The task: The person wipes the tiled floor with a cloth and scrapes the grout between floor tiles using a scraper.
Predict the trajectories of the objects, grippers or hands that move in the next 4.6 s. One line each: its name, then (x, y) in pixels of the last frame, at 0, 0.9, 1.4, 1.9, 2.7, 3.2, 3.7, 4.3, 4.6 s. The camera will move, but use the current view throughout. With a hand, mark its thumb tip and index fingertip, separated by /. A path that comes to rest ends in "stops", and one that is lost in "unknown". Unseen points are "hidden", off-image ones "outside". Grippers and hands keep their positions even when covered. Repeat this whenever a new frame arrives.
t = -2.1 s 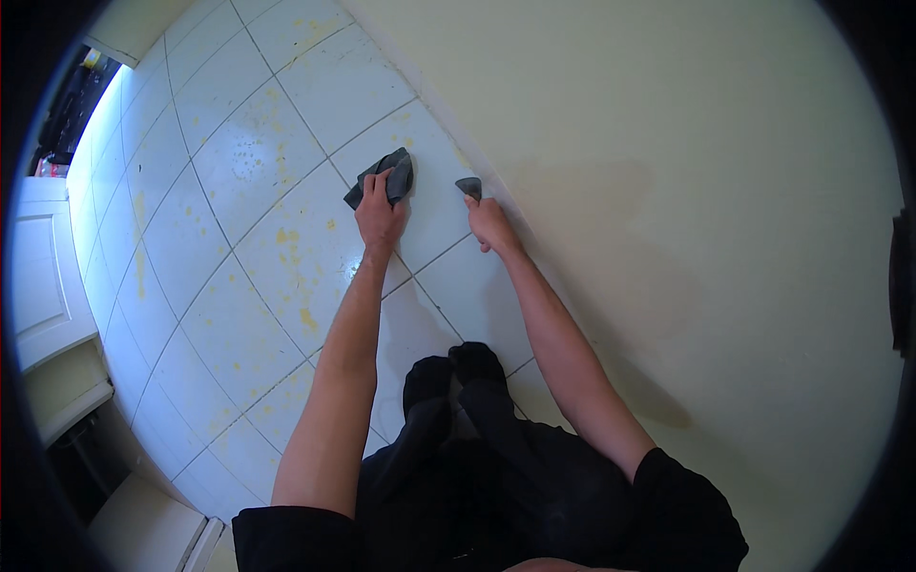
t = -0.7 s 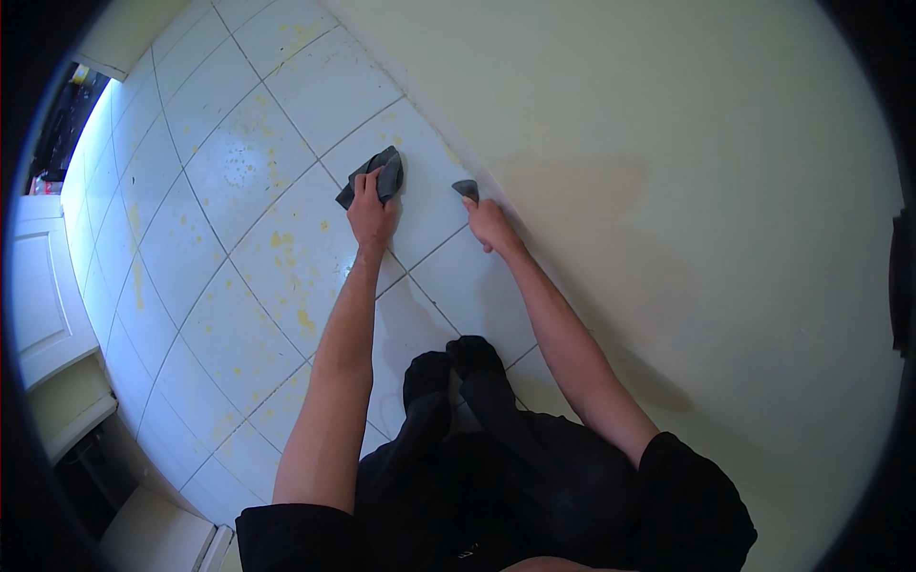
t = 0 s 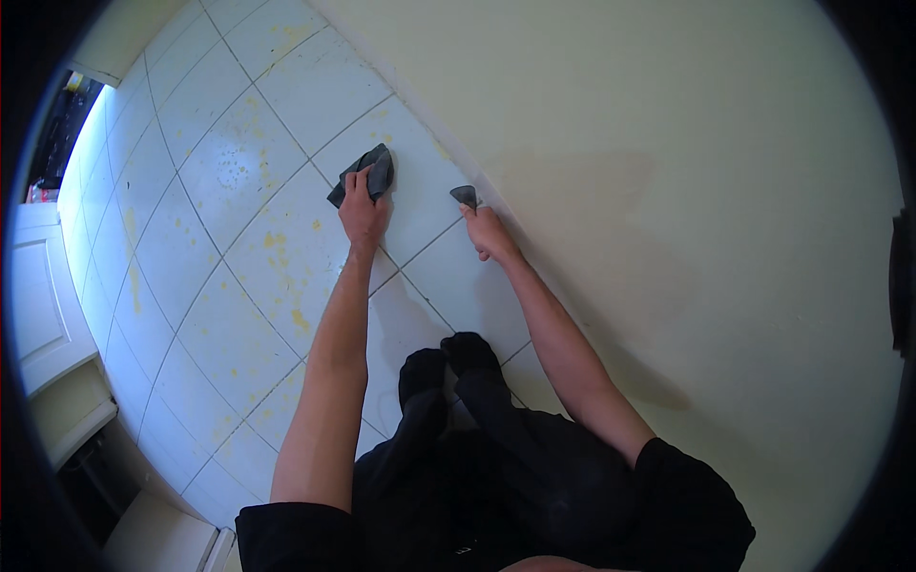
dark gray cloth: (365, 173) (363, 172) (368, 171) (361, 173) (368, 171) (368, 172) (435, 183) (388, 147) (358, 155)
metal scraper: (465, 197) (468, 201) (472, 202) (466, 203) (463, 191) (456, 181) (461, 270) (463, 283) (470, 246)
left hand: (379, 192)/(372, 167) (379, 192)/(370, 168) (380, 192)/(374, 167) (375, 192)/(370, 167) (376, 191)/(372, 164) (381, 190)/(374, 166) (447, 202)/(449, 188) (386, 166)/(397, 138) (372, 174)/(369, 138)
right hand: (464, 203)/(475, 229) (466, 208)/(480, 234) (466, 209)/(472, 234) (465, 208)/(483, 226) (459, 196)/(475, 215) (452, 188)/(464, 208) (471, 282)/(489, 299) (474, 298)/(490, 309) (483, 273)/(479, 260)

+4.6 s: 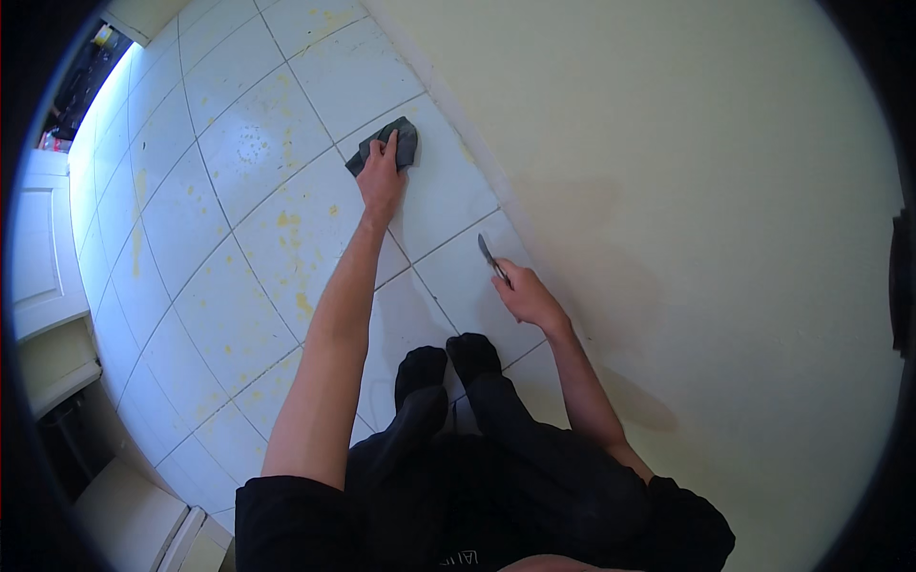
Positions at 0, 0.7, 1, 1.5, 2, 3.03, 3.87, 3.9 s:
dark gray cloth: (386, 146) (391, 162) stops
metal scraper: (487, 250) (478, 192) (474, 182) (471, 182) (472, 178) (471, 177) (466, 171) (465, 171)
left hand: (397, 166)/(399, 131) (400, 186)/(401, 151) stops
right hand: (496, 278)/(493, 264) (481, 207)/(492, 220) (477, 196)/(484, 210) (472, 195)/(482, 207) (469, 193)/(478, 205) (467, 191)/(475, 204) (460, 180)/(468, 202) (463, 182)/(470, 204)

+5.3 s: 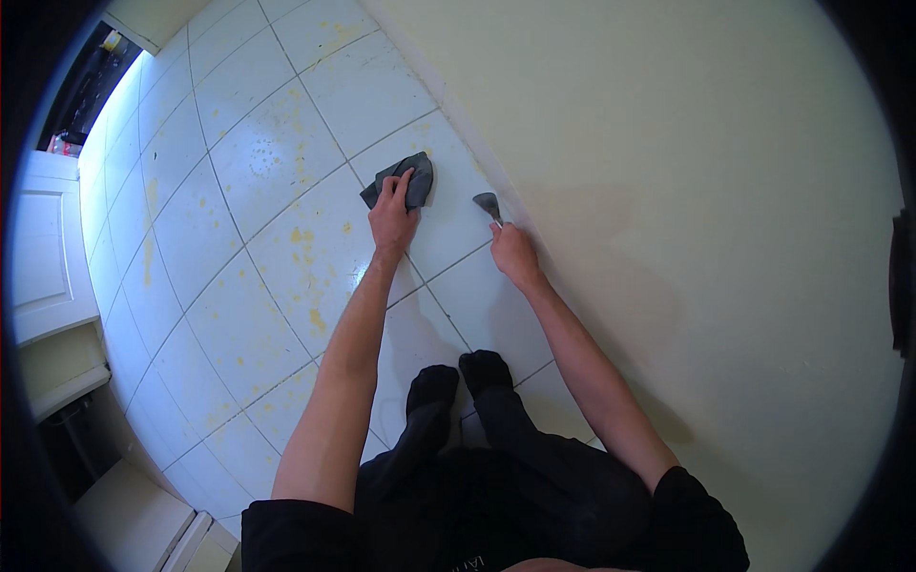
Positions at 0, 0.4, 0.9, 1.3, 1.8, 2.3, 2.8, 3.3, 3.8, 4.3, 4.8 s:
metal scraper: (488, 204) (484, 195) (480, 187) (480, 188) (476, 192) (478, 190) (478, 181) stops
right hand: (494, 225)/(501, 238) (488, 214)/(493, 230) (481, 204)/(487, 215) (481, 204)/(488, 216) (476, 205)/(485, 218) (479, 205)/(486, 221) (474, 196)/(483, 207) stops

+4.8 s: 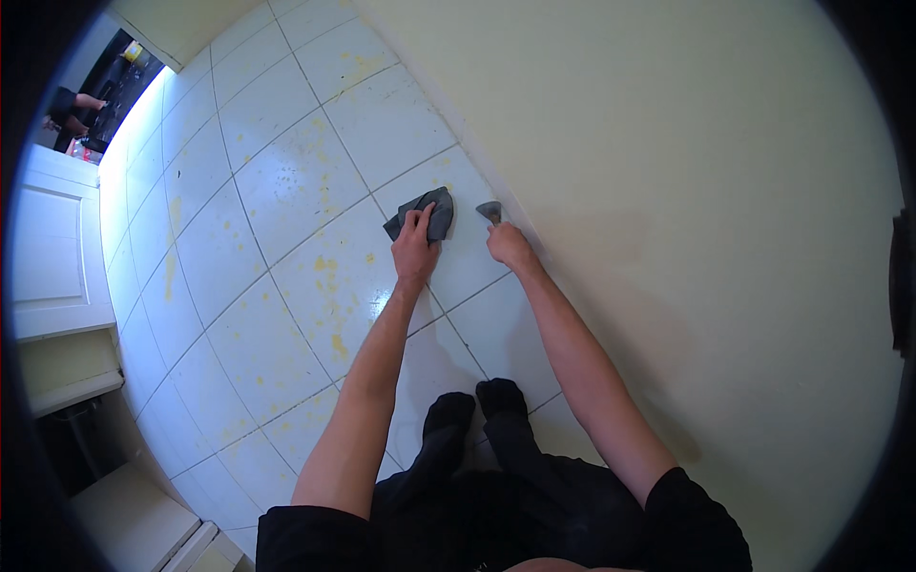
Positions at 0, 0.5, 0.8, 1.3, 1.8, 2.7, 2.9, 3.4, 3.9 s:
dark gray cloth: (422, 214) (422, 215) (422, 215) (428, 211) (497, 246) (442, 178) (422, 113) (469, 193) (465, 289)
metal scraper: (491, 213) (494, 219) (488, 206) (494, 207) (518, 290) (517, 282) stops
left hand: (433, 236)/(434, 204) (434, 236)/(434, 205) (434, 236)/(434, 204) (437, 234)/(436, 202) (484, 260)/(511, 244) (434, 195)/(455, 172) (417, 139)/(427, 110) (458, 198)/(478, 188) (446, 282)/(475, 285)
right hand: (488, 230)/(496, 240) (492, 233)/(500, 244) (488, 223)/(495, 240) (492, 225)/(500, 240) (518, 309)/(524, 321) stops

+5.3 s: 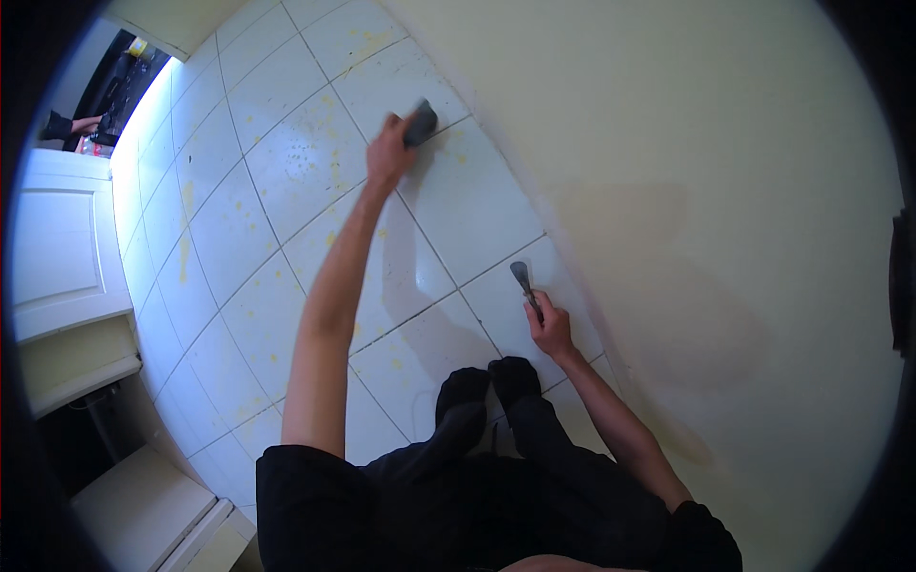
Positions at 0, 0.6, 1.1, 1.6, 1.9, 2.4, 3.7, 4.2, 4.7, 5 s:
dark gray cloth: (417, 124) (437, 207) stops
metal scraper: (522, 277) (504, 187) (503, 189) (502, 178) (502, 178) (501, 176) (506, 196) (509, 186) (507, 198) (517, 219)
left hand: (412, 144)/(419, 114) (454, 224)/(459, 190) stops
right hand: (529, 304)/(531, 295) (518, 213)/(518, 190) (511, 212)/(515, 206) (512, 199)/(519, 191) (511, 200)/(512, 203) (507, 197)/(507, 200) (513, 215)/(514, 219) (517, 210)/(518, 211) (513, 219)/(519, 227) (521, 230)/(519, 250)

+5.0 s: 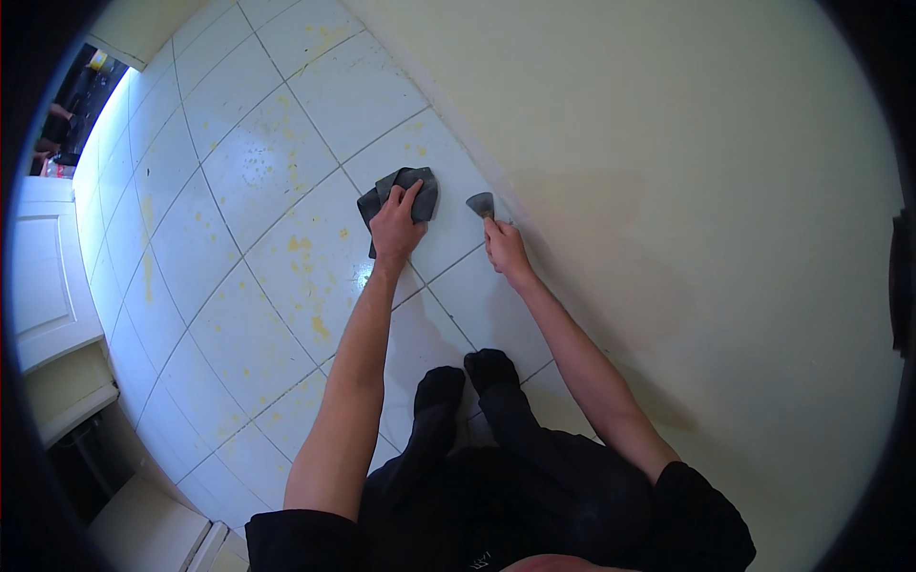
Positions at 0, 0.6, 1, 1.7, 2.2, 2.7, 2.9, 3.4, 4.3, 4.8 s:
metal scraper: (482, 207) (476, 193) (478, 192) (474, 189) (476, 184) (475, 182) (478, 193) (475, 189) (475, 181) (472, 179)
right hand: (487, 219)/(486, 239) (475, 192)/(484, 215) (481, 189)/(491, 213) (477, 188)/(487, 213) (478, 183)/(484, 209) (478, 181)/(485, 209) (482, 194)/(489, 222) (481, 188)/(488, 213) (478, 176)/(487, 203) (473, 176)/(481, 201)

